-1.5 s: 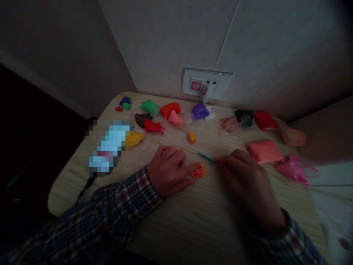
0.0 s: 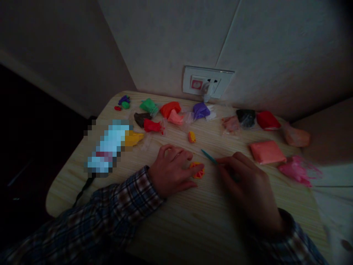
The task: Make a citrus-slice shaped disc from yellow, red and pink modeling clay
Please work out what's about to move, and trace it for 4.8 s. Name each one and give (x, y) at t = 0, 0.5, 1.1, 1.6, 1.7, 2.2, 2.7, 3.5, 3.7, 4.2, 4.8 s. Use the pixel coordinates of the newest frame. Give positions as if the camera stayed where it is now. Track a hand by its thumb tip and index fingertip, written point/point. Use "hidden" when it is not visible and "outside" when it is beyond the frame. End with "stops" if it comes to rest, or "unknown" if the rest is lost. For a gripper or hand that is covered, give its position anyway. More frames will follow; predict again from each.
teal plastic clay knife: (211, 158) (211, 158) (203, 162) (202, 162) (204, 160) (205, 159) (202, 162) (207, 159) (202, 162) (209, 159) (207, 159)
left hand: (197, 184)/(202, 166) (196, 184)/(201, 166) (194, 181)/(201, 166) (195, 177)/(200, 166) (195, 176)/(200, 166) (195, 176)/(199, 166) (194, 179)/(200, 169) (200, 186)/(203, 168) (199, 183)/(203, 168) (197, 185)/(200, 159) (203, 181)/(197, 159)
right hand: (222, 166)/(217, 166) (220, 167)/(214, 167) (216, 169)/(210, 170) (214, 169)/(210, 172) (214, 168)/(211, 172) (214, 167)/(209, 169) (212, 169)/(209, 173) (217, 168)/(211, 167) (213, 171)/(209, 174) (218, 168)/(213, 170) (217, 168)/(211, 169)

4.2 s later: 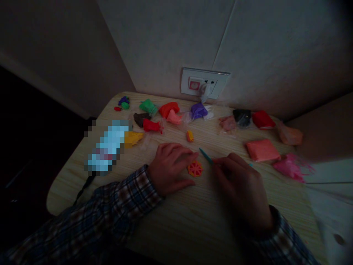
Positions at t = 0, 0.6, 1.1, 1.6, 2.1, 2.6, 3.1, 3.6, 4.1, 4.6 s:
teal plastic clay knife: (207, 158) (205, 158) (203, 160) (200, 160) (203, 161) (207, 157) (199, 161) (201, 158) (207, 158) (205, 159)
left hand: (195, 183)/(199, 158) (202, 179)/(195, 158) (197, 180)/(200, 166) (196, 178)/(200, 166) (194, 179)/(200, 165) (203, 175)/(192, 159) (196, 181)/(198, 164) (194, 179)/(199, 167) (193, 179)/(199, 161) (199, 178)/(199, 160)
right hand: (215, 166)/(211, 168) (215, 167)/(209, 167) (212, 170)/(207, 172) (211, 170)/(206, 172) (212, 170)/(208, 171) (215, 168)/(210, 166) (210, 170)/(204, 172) (211, 167)/(205, 168) stops

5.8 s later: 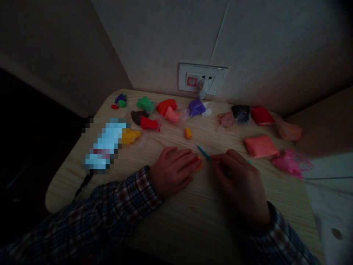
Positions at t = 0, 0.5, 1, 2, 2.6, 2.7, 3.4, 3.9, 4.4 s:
citrus-slice clay disc: (197, 165) (195, 158) (184, 150) (183, 154) (186, 165) (188, 166) (197, 169) stops
left hand: (192, 176)/(201, 164) (193, 162)/(197, 152) (184, 148)/(189, 148) (186, 159)/(188, 153) (184, 160)/(195, 155) (185, 161)/(197, 156) (193, 167)/(198, 162) (193, 165)/(196, 160) (195, 174)/(195, 162)

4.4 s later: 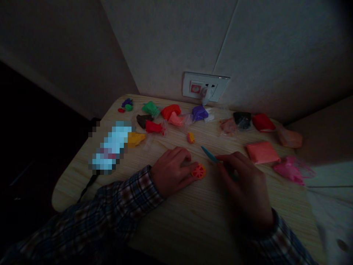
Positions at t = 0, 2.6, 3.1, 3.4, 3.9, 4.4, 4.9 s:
citrus-slice clay disc: (199, 172) (198, 163) (198, 152) (195, 158) (196, 164) (187, 146) (180, 136)
teal plastic clay knife: (211, 155) (223, 141) (227, 143) (229, 144) (231, 146) (218, 149) (194, 167)
left hand: (198, 177)/(198, 165) (192, 196)/(206, 167) (192, 178)/(203, 159) (199, 188)/(209, 175) (195, 171)/(199, 159) (185, 153)/(185, 141) (177, 141)/(176, 128)
right hand: (219, 164)/(214, 159) (223, 146)/(226, 136) unknown

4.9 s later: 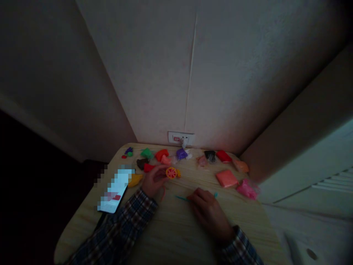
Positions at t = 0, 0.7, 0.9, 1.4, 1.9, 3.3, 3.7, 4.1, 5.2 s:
citrus-slice clay disc: (172, 173) (168, 173) (167, 173) (169, 173) (168, 174) (168, 178) (174, 198) (170, 188) (190, 207)
teal plastic clay knife: (185, 198) (192, 184) (191, 184) (190, 183) (212, 198) (213, 196) (212, 196) (212, 195) (197, 188)
left hand: (170, 178)/(168, 167) (170, 176)/(170, 166) (170, 175)/(170, 166) (170, 176)/(171, 166) (171, 176)/(171, 166) (171, 182)/(173, 172) (176, 199)/(177, 190) (171, 187)/(171, 179) (180, 176)/(182, 176)
right hand: (192, 202)/(186, 201) (196, 204)/(184, 193) (192, 204)/(179, 193) (191, 198)/(182, 188) (185, 191)/(183, 191) (185, 189)/(184, 190) (184, 190)/(183, 190) (183, 188)/(181, 189) (205, 180)/(203, 180)

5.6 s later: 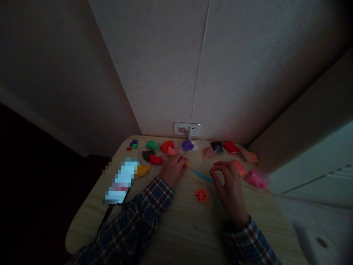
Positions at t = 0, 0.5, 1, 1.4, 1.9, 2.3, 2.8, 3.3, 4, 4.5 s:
teal plastic clay knife: (205, 177) (203, 175) (200, 173) (200, 173) (202, 175) (203, 175) (201, 175) (204, 177) (221, 187) (207, 179)
small yellow and pink clay wedge: (186, 164) (195, 177) (196, 184) (196, 182) (202, 185) (201, 186) (202, 188) (198, 186) (183, 165) (188, 172)
left hand: (185, 167)/(188, 162) (205, 188)/(196, 177) (209, 196)/(203, 185) (209, 194)/(203, 185) (205, 193)/(204, 186) (206, 194)/(201, 187) (206, 198)/(203, 189) (206, 195)/(201, 188) (188, 167)/(187, 167) (193, 179)/(190, 170)
right hand: (213, 172)/(211, 171) (209, 177)/(208, 178) (205, 184)/(204, 184) (206, 186)/(205, 187) (209, 188)/(208, 188) (209, 189)/(208, 189) (207, 189)/(210, 188) (208, 185)/(208, 180) (191, 184)/(189, 184) (197, 177)/(196, 177)

